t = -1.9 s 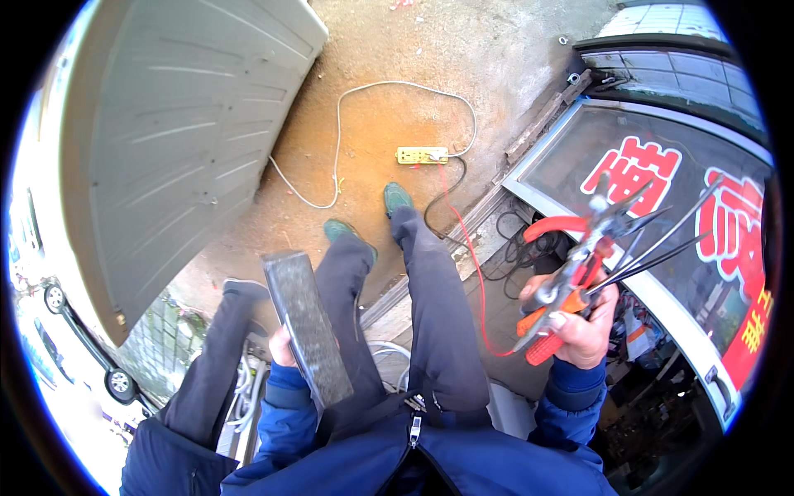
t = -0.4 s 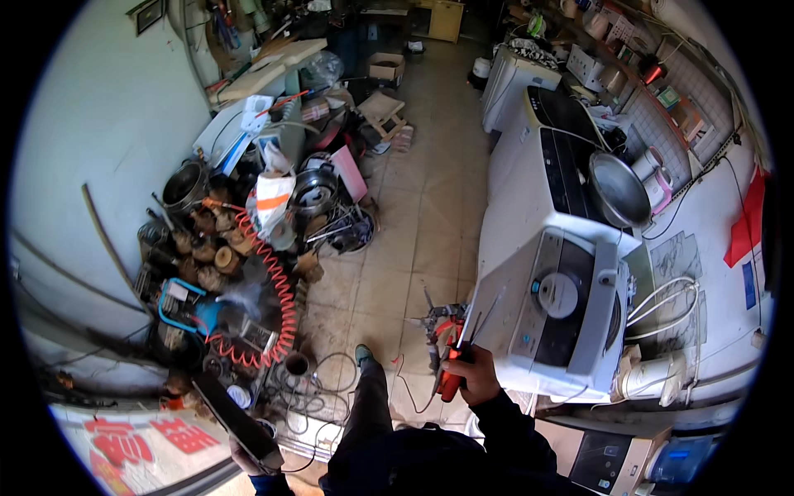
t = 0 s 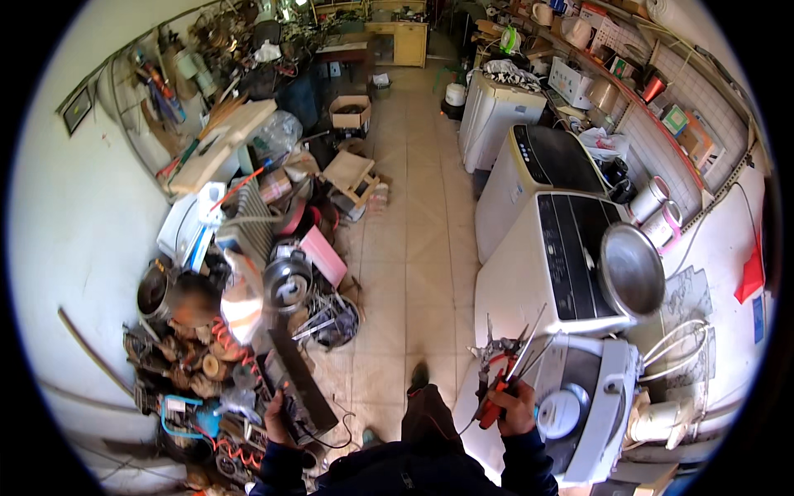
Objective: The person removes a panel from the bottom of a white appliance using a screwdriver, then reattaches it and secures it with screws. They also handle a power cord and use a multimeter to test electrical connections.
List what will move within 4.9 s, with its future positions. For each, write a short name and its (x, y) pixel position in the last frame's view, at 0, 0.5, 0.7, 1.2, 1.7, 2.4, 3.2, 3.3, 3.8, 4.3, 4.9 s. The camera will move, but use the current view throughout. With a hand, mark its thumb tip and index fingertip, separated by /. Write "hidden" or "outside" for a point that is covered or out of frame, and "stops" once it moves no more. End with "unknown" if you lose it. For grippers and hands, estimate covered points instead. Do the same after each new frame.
multimeter in a dark tray case: (295, 378) (343, 194) (355, 152) (394, 67) (393, 43) (395, 22) (372, 20) (369, 23) (362, 32) stops
bunch of pliers and screwdrivers: (501, 370) (477, 169) (459, 128) (467, 77) (444, 44) (441, 26) (409, 12) (403, 10) (364, 5) (350, 30) (350, 36)
red test lead: (469, 424) (465, 203) (453, 149) (447, 85) (442, 51) (435, 34) (412, 24) (407, 23) hidden hidden (358, 34)
black test lead: (340, 440) (380, 251) (385, 199) (399, 121) (406, 78) (407, 51) (384, 39) (380, 41) (370, 51) (368, 52) (376, 57)
left hand: (275, 392)/(289, 382) (325, 208)/(338, 205) (338, 162)/(347, 160) (383, 73)/(388, 74) (385, 49)/(388, 50) (390, 27)/(392, 28) (370, 25)/(370, 25) (367, 27)/(368, 28) (363, 37)/(362, 38) (363, 37)/(364, 41) (376, 38)/(380, 41)
right hand: (493, 393)/(493, 384) (471, 189)/(470, 188) (457, 146)/(458, 145) (463, 88)/(465, 88) (445, 50)/(445, 51) (442, 30)/(442, 31) (412, 15)/(411, 15) (406, 13)/(405, 13) (367, 8)/(366, 8) (353, 32)/(350, 34) (352, 39)/(351, 40)

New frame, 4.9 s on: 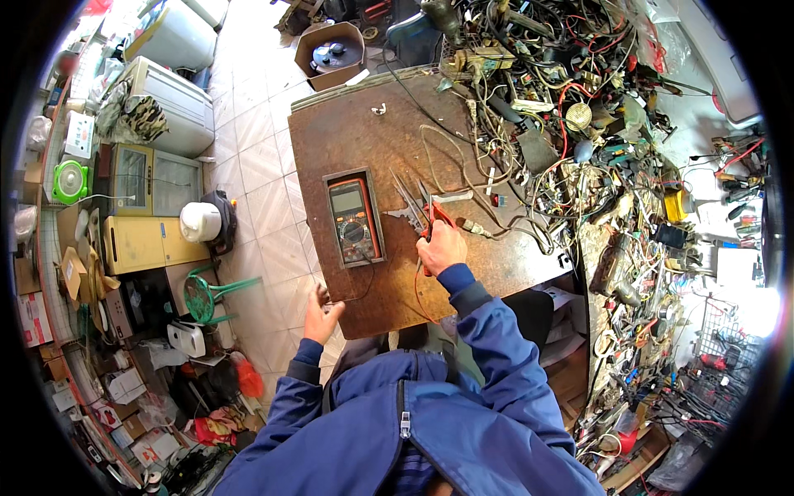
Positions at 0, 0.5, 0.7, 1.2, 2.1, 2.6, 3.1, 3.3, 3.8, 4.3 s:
bunch of pliers and screwdrivers: (424, 213) (438, 221) stops
red test lead: (417, 288) (432, 287) (432, 287) (438, 261) (494, 268) (528, 291) (488, 284) stops
black test lead: (365, 289) (357, 314) (379, 332) (413, 265) (360, 288) (360, 288) (360, 288) (360, 288) hidden hidden
phone in a brown case: (667, 236) (667, 236) (667, 236) (667, 236) (667, 236) (667, 236) (667, 236) (667, 236) (653, 232) (679, 220)
left hand: (340, 304)/(319, 282) (351, 327)/(344, 335) (379, 325)/(381, 336) (442, 277)/(451, 281) (377, 299)/(385, 300) (348, 308)/(356, 307) (358, 288)/(364, 288) (355, 284)/(359, 284) (362, 306)/(360, 313) (556, 260)/(555, 227)
right hand: (424, 238)/(434, 236) (462, 209)/(471, 207) (474, 204)/(486, 201) (471, 265)/(479, 262) (518, 276)/(526, 281) (379, 202)/(386, 199) (460, 267)/(469, 239) (576, 261)/(585, 249) (668, 223)/(661, 243) (673, 216)/(681, 212)

